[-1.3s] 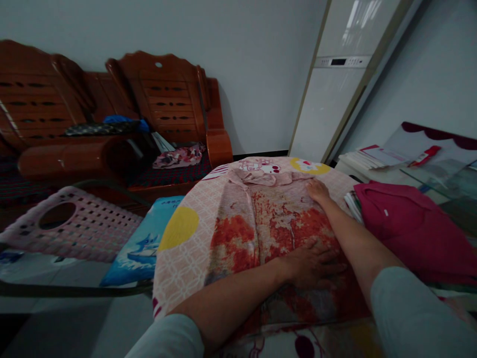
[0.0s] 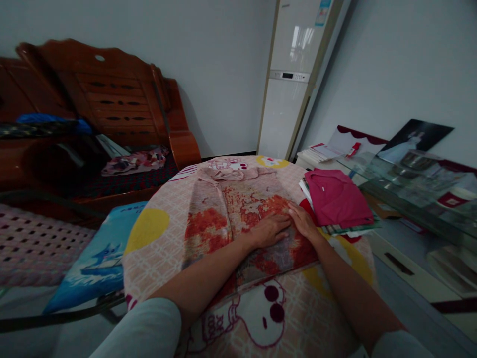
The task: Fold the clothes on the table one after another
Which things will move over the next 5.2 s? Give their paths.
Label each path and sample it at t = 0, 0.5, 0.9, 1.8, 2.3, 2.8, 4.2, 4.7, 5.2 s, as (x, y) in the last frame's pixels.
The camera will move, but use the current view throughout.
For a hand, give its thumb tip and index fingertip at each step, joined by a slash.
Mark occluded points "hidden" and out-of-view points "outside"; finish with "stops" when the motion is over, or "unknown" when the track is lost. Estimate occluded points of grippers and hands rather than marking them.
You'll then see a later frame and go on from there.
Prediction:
left hand: (289, 235)/(294, 224) (278, 224)/(275, 210) unknown
right hand: (290, 210)/(285, 204) (285, 214)/(285, 205) (287, 214)/(289, 204) (288, 214)/(290, 204) (289, 213)/(292, 205) (289, 214)/(290, 205) (298, 215)/(301, 217) (298, 219)/(299, 222) (298, 218)/(299, 222)

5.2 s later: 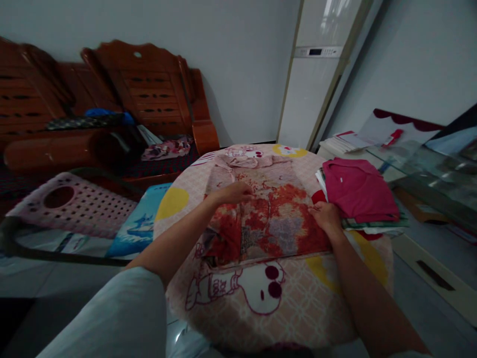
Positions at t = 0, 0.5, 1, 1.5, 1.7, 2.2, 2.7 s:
left hand: (253, 200)/(249, 204) (206, 230)/(195, 240) (216, 248)/(202, 264) (193, 267)/(185, 278) (202, 262)/(207, 257) (213, 261)/(213, 262) (304, 191)/(302, 183)

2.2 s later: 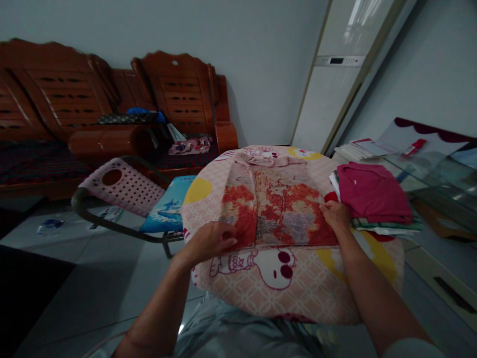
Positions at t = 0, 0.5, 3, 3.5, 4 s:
pink and red floral shirt: (274, 201) (272, 200) (259, 203) (258, 202) (257, 199)
left hand: (234, 240)/(233, 241) (318, 190)/(316, 183) (252, 166)/(256, 160) (253, 186)/(259, 180) (260, 228)/(252, 224)
right hand: (321, 206)/(323, 209) (320, 206)/(318, 207) (291, 213)/(292, 218) (298, 233)/(305, 233) (287, 253)/(274, 244)

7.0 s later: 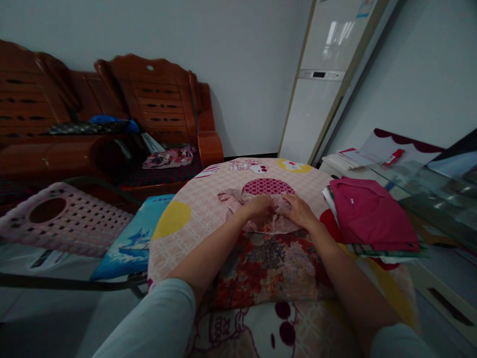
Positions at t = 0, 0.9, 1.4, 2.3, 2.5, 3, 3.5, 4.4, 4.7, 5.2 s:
left hand: (267, 213)/(272, 216) (250, 191)/(254, 186) (237, 196)/(238, 196) (237, 190)/(240, 181) (239, 191)/(242, 182) (244, 191)/(247, 188) (245, 192)/(246, 188) (219, 187)/(221, 189) (225, 194)/(221, 195) (237, 182)/(233, 188)
right hand: (285, 210)/(281, 197) (310, 203)/(307, 203) (286, 202)/(285, 203) (294, 186)/(293, 187) (292, 187)/(290, 185) (285, 183)/(286, 184) (277, 184)/(275, 183) (261, 208)/(256, 207) (260, 213)/(254, 213) (259, 213)/(254, 212)

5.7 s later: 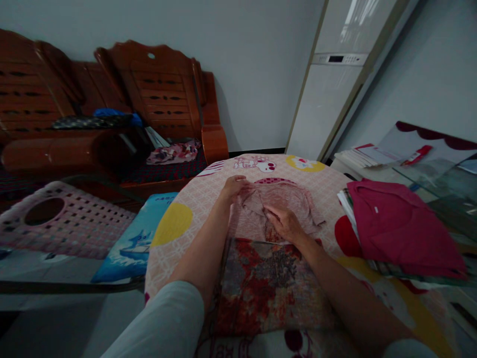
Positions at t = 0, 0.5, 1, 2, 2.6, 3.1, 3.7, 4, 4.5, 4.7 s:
left hand: (247, 183)/(248, 179) (237, 189)/(238, 181) (234, 184)/(240, 183) (248, 189)/(250, 190) (254, 193)/(259, 188) (232, 181)/(229, 184) (234, 184)/(232, 185) (232, 184)/(231, 185) (275, 187)/(276, 190) (278, 205)/(284, 204)
right hand: (268, 215)/(260, 208) (258, 223)/(254, 213) (259, 219)/(256, 206) (264, 213)/(263, 210) (264, 214)/(263, 203) (266, 214)/(269, 202) (265, 214)/(268, 202) (264, 215)/(266, 203) (292, 203)/(286, 199) (325, 212)/(321, 214)

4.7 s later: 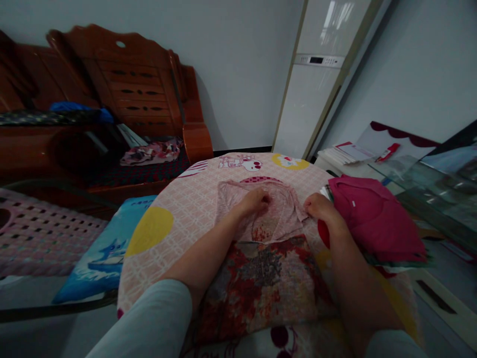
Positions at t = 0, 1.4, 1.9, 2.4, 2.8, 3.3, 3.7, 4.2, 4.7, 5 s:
left hand: (264, 203)/(270, 203) (284, 206)/(298, 199) (256, 195)/(261, 194) (247, 192)/(252, 187) (247, 192)/(250, 188) (247, 193)/(251, 190) (246, 193)/(250, 190) (245, 192)/(247, 186) (242, 195)/(245, 189) (241, 194)/(243, 190)
right hand: (309, 208)/(305, 211) (292, 188)/(287, 189) (298, 185)/(292, 186) (293, 189)/(289, 192) (290, 191)/(287, 192) (284, 184)/(280, 184) (285, 183)/(279, 183) (278, 178)/(276, 177) (267, 186)/(265, 183) (262, 196)/(262, 186)

